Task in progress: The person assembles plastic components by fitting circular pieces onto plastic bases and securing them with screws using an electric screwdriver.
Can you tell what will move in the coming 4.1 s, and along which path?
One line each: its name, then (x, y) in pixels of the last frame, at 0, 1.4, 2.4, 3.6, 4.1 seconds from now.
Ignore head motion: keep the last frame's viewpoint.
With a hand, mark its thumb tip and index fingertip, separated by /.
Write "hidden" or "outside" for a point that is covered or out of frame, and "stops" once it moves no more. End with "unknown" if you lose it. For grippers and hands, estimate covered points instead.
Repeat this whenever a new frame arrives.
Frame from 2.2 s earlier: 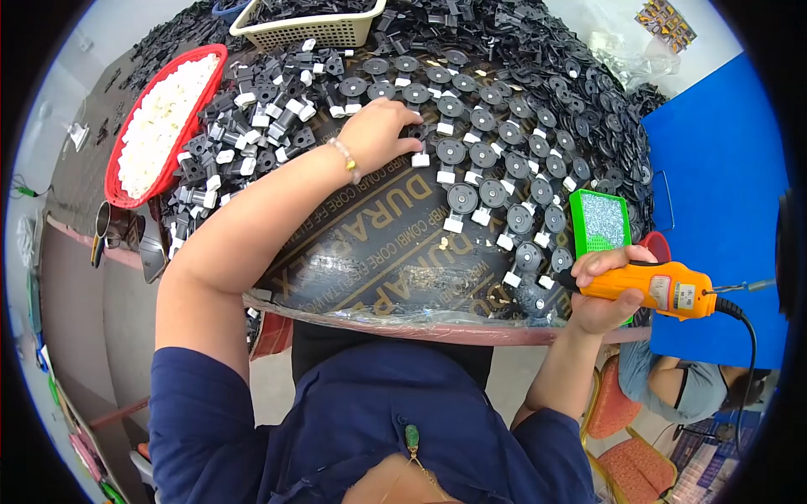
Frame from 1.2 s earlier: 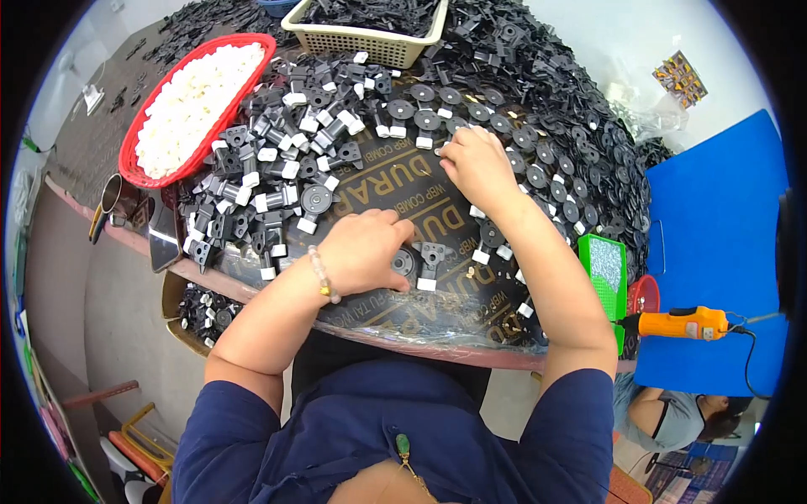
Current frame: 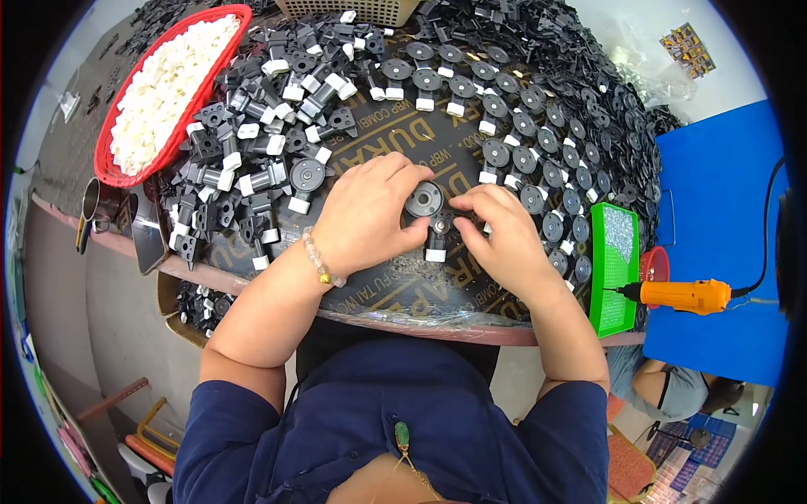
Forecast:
black plastic base with white tip: (439, 232) (443, 240) (443, 243) (445, 244) (433, 251)
black circular plastic piece: (425, 199) (440, 228) (440, 226) (445, 224) (433, 232)
left hand: (418, 218)/(427, 176) (444, 256)/(445, 189) (436, 258)/(455, 186) (442, 245)/(443, 207) (425, 253)/(431, 214)
right hand: (461, 223)/(459, 207) (455, 218)/(448, 201) (457, 219)/(450, 206) (486, 208)/(485, 195) (657, 321)/(689, 307)

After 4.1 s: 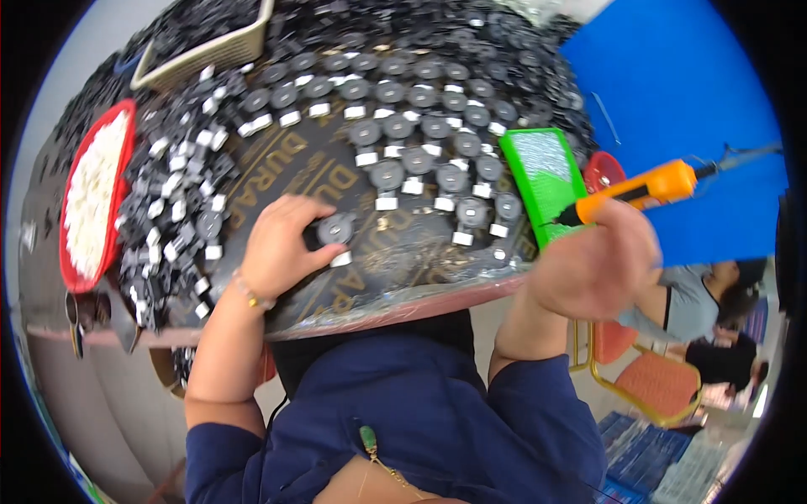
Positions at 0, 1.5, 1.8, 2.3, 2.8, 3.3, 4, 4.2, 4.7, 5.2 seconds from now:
orange electric screwdriver: (633, 193) (647, 211) (622, 241) (538, 211) (532, 198) (635, 210) (662, 255) (584, 242) (531, 221) (516, 204)
black plastic base with white tip: (338, 247) (395, 267) (403, 266) (404, 268) (406, 269) (405, 270) stops
black circular plastic piece: (335, 229) (392, 251) (400, 248) (403, 250) (404, 250) (402, 254) stops
left hand: (336, 251)/(327, 213) (389, 269)/(388, 232) (400, 268)/(398, 230) (401, 272)/(397, 232) (406, 273)/(399, 235) (405, 277)/(397, 233) (409, 276)/(402, 235) stops
right hand: (580, 234)/(617, 202) (646, 203)/(641, 188) (643, 286)/(605, 197) (523, 248)/(473, 182) (524, 238)/(477, 175) (634, 201)/(625, 187) (673, 274)/(654, 204) (602, 307)/(539, 203) (531, 273)/(466, 193) (500, 253)/(448, 187)

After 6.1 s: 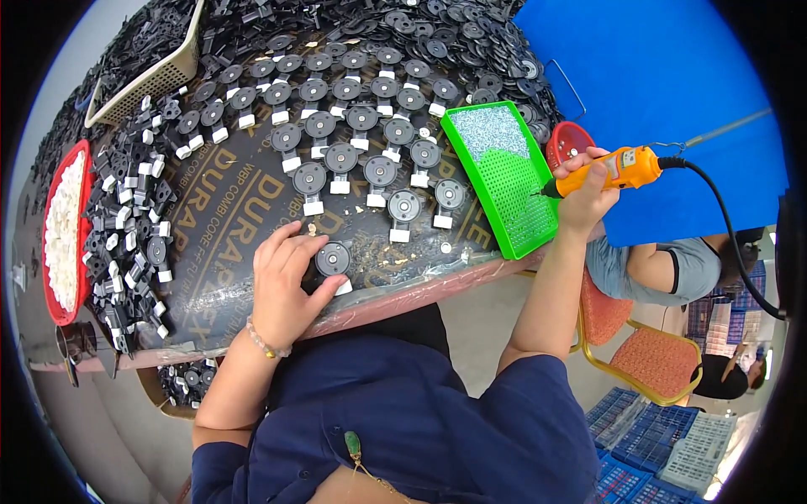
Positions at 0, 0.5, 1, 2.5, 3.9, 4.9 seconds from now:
orange electric screwdriver: (605, 173) (627, 190) (450, 234) (528, 207) (609, 175) (451, 222)
black disc assembly with white tip: (156, 251) (156, 251) (156, 251) (156, 251) (310, 260) (315, 262)
left hand: (336, 278)/(324, 240) (342, 280)/(326, 237) (344, 280)/(332, 239) (225, 395)/(218, 376) (324, 277)/(314, 235) (329, 283)/(315, 247)
right hand: (600, 160)/(591, 150) (632, 187)/(612, 153) (470, 308)/(382, 209) (560, 239)/(494, 163) (604, 165)/(594, 152) (457, 293)/(382, 185)

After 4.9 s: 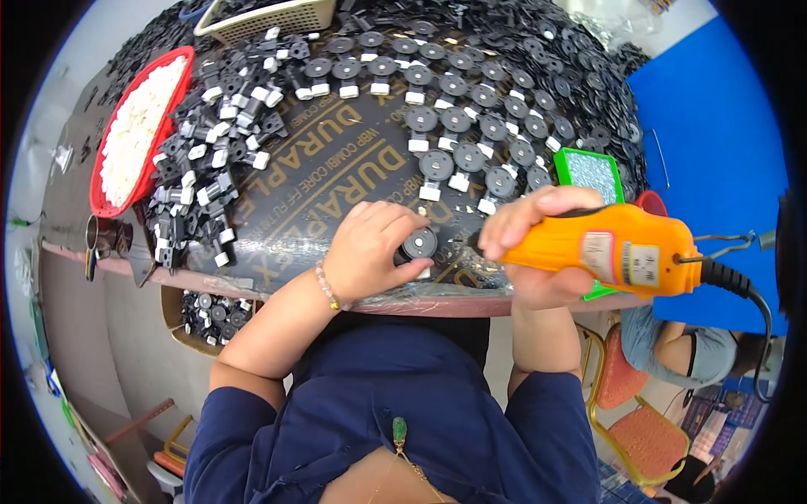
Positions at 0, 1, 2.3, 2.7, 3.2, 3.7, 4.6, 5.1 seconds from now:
orange electric screwdriver: (596, 248) (631, 274) (572, 169) (545, 160) (644, 192) (678, 234) (604, 198) (549, 175)
black disc assembly with white tip: (436, 165) (436, 167) (426, 209) (428, 208) (422, 219) (429, 222) (431, 225) (435, 226)
left hand: (422, 267)/(424, 230) (426, 182)/(429, 154) (428, 226)/(431, 185) (428, 227)/(430, 194) (421, 238)/(424, 205) (426, 245)/(434, 200) (430, 245)/(435, 207) (432, 245)/(434, 210)
right hand: (590, 303)/(543, 199) (643, 315)/(611, 224) (580, 201)/(519, 129) (517, 187)/(483, 135) (632, 212)/(597, 147) (677, 220)/(672, 215) (604, 243)/(544, 153) (540, 207)/(493, 147)

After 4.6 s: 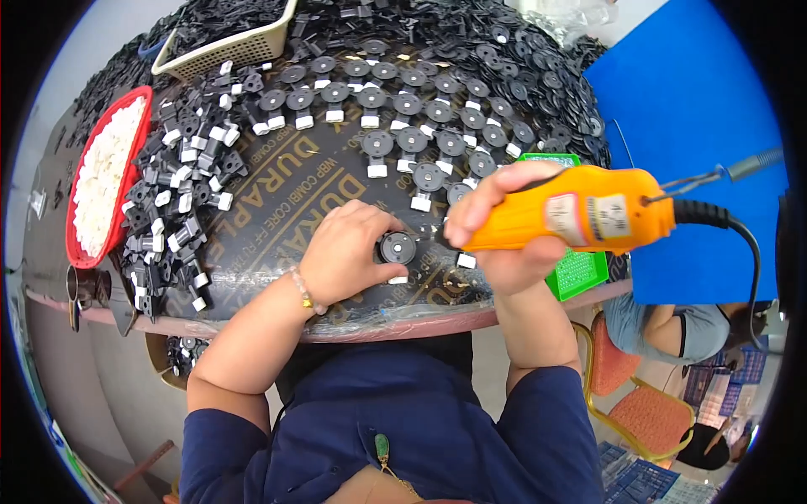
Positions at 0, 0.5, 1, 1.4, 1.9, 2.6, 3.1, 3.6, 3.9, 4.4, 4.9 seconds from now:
orange electric screwdriver: (564, 212) (504, 195) (508, 195) (654, 220) (651, 223) (555, 240) (517, 232) (533, 227) (659, 268) (664, 228) (654, 225)
black disc assembly with white tip: (397, 248) (398, 248) (398, 253) (399, 243) (399, 246) (400, 247) (401, 247) (398, 266) (279, 212) (276, 214) (273, 215)
black disc assembly with white tip: (377, 144) (377, 144) (377, 144) (377, 144) (377, 144) (377, 144) (377, 144) (377, 144) (377, 144) (372, 145) (382, 246)
left hand: (398, 269)/(398, 230) (401, 268)/(398, 233) (397, 274)/(397, 236) (401, 265)/(400, 227) (398, 266)/(399, 227) (405, 268)/(405, 230) (407, 268)/(405, 230) (401, 280)/(401, 249) (282, 229)/(280, 194) (372, 160)/(371, 144) (374, 266)/(386, 229)
right hand: (566, 260)/(499, 170) (496, 231)/(447, 170) (480, 240)/(434, 173) (650, 205)/(644, 199) (651, 210)/(645, 204) (561, 291)/(493, 201) (507, 271)/(458, 203) (534, 275)/(462, 209) (670, 301)/(645, 231) (663, 219)/(654, 206) (654, 216)/(643, 205)

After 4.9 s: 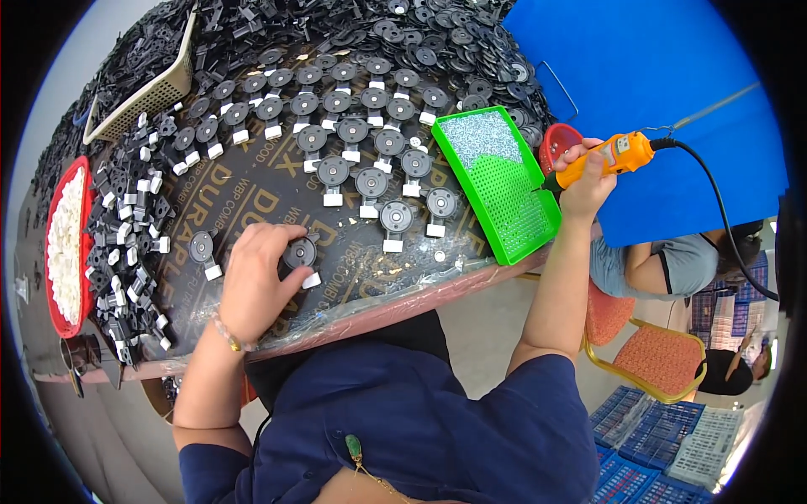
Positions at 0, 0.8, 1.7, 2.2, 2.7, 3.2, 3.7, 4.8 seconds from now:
orange electric screwdriver: (603, 160) (342, 190) (545, 157) (600, 166) (601, 165) (480, 223) (369, 201) (356, 188)
black disc assembly with white tip: (299, 253) (305, 254) (301, 260) (307, 254) (307, 255) (307, 255) (303, 260) (321, 258)
left hand: (302, 274)/(300, 235) (316, 271)/(302, 239) (317, 278)/(303, 244) (318, 272)/(303, 232) (318, 272)/(304, 233) (321, 269)/(305, 235) (318, 266)/(306, 250) (329, 274)/(314, 241)
right hand: (598, 150)/(586, 142) (308, 249)/(290, 177) (535, 176)/(499, 118) (593, 150)/(589, 145) (597, 153)/(588, 144) (521, 295)/(421, 180) (395, 246)/(319, 177) (339, 240)/(307, 177)

